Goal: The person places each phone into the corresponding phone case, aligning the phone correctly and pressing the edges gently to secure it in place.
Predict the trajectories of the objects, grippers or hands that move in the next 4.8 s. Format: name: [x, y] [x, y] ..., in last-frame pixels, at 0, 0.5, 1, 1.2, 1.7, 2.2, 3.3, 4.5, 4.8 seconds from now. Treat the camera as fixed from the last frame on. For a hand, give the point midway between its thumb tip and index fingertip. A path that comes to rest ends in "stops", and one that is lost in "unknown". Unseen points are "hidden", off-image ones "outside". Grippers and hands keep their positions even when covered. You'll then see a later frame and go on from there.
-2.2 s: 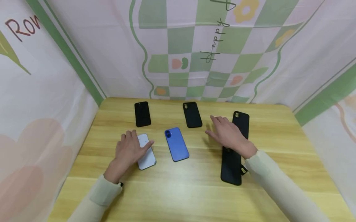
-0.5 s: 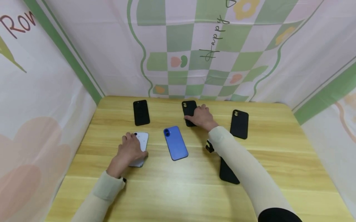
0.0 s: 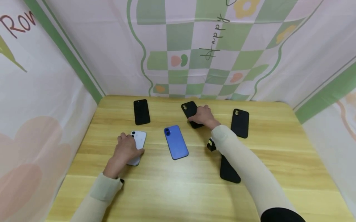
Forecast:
white smartphone: [136, 148] [138, 148] [138, 147] [137, 146] [136, 146] [137, 146] [151, 132] [173, 138] [175, 140]
black phone case: [192, 115] [193, 115] [192, 116] [192, 117] [193, 116] [197, 115] [192, 118] [180, 119] [178, 121]
left hand: [144, 146] [145, 145] [146, 144] [145, 142] [144, 141] [145, 139] [158, 125] [178, 126] [176, 121]
right hand: [200, 118] [201, 116] [201, 116] [201, 117] [204, 116] [210, 114] [198, 116] [186, 117] [184, 118]

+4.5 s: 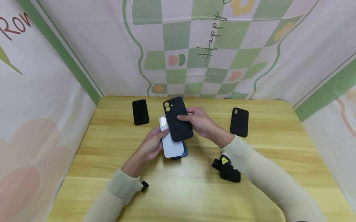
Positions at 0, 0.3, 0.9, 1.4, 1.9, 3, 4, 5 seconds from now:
black phone case: [178, 119] [176, 121] [171, 126] [170, 132] [171, 133] [172, 134] [178, 138] [178, 139]
left hand: [177, 126] [174, 121] [172, 119] [170, 119] [170, 119] [176, 125] [184, 128] [184, 130]
right hand: [184, 117] [182, 118] [177, 124] [176, 128] [177, 131] [189, 129] [187, 118] [187, 119]

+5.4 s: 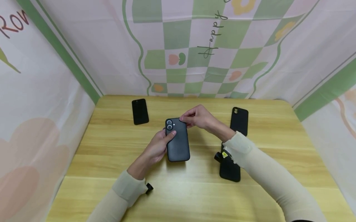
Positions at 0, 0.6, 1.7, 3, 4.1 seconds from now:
white smartphone: [178, 140] [178, 140] [181, 147] [178, 141] [179, 139]
black phone case: [178, 139] [178, 140] [181, 147] [178, 140] [179, 138]
left hand: [184, 130] [185, 130] [190, 136] [186, 131] [186, 129]
right hand: [187, 119] [188, 120] [182, 124] [189, 125] [194, 126]

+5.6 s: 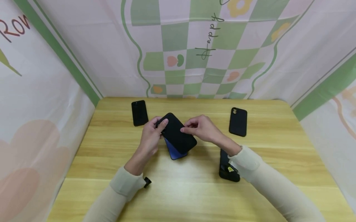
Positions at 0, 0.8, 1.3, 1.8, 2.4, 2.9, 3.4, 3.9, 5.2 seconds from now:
black phone case: [177, 133] [175, 130] [178, 133] [177, 130] [175, 126] [175, 125] [177, 126] [179, 132] [178, 125]
right hand: [189, 131] [194, 131] [195, 133] [197, 129] [199, 123] [200, 123] [200, 123] [202, 126] [209, 130]

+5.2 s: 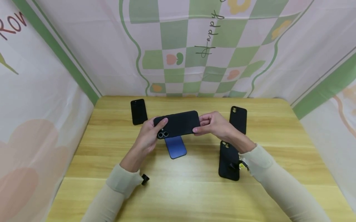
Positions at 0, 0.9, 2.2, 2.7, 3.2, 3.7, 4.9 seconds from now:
white smartphone: [177, 125] [177, 127] [177, 125] [177, 125] [177, 119] [174, 117] [176, 132]
black phone case: [177, 125] [177, 126] [177, 125] [177, 124] [177, 119] [174, 117] [176, 132]
left hand: [171, 122] [174, 122] [174, 119] [173, 119] [175, 116] [175, 115] [178, 127]
right hand: [208, 129] [210, 131] [203, 128] [203, 128] [203, 126] [198, 128] [190, 136]

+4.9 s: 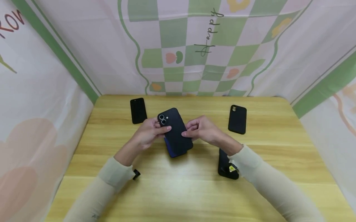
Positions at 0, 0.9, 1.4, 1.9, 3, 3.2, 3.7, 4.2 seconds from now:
white smartphone: [175, 131] [151, 142] [144, 149] [143, 150] [142, 151] [143, 152] [142, 151] hidden
black phone case: [175, 131] [151, 142] [144, 149] [143, 150] stops
left hand: [177, 126] [154, 134] [147, 141] [144, 143] [143, 146] [143, 147] [142, 143] [162, 127]
right hand: [190, 135] [164, 147] [158, 154] [157, 155] [157, 155] [157, 154] [159, 153] [195, 126]

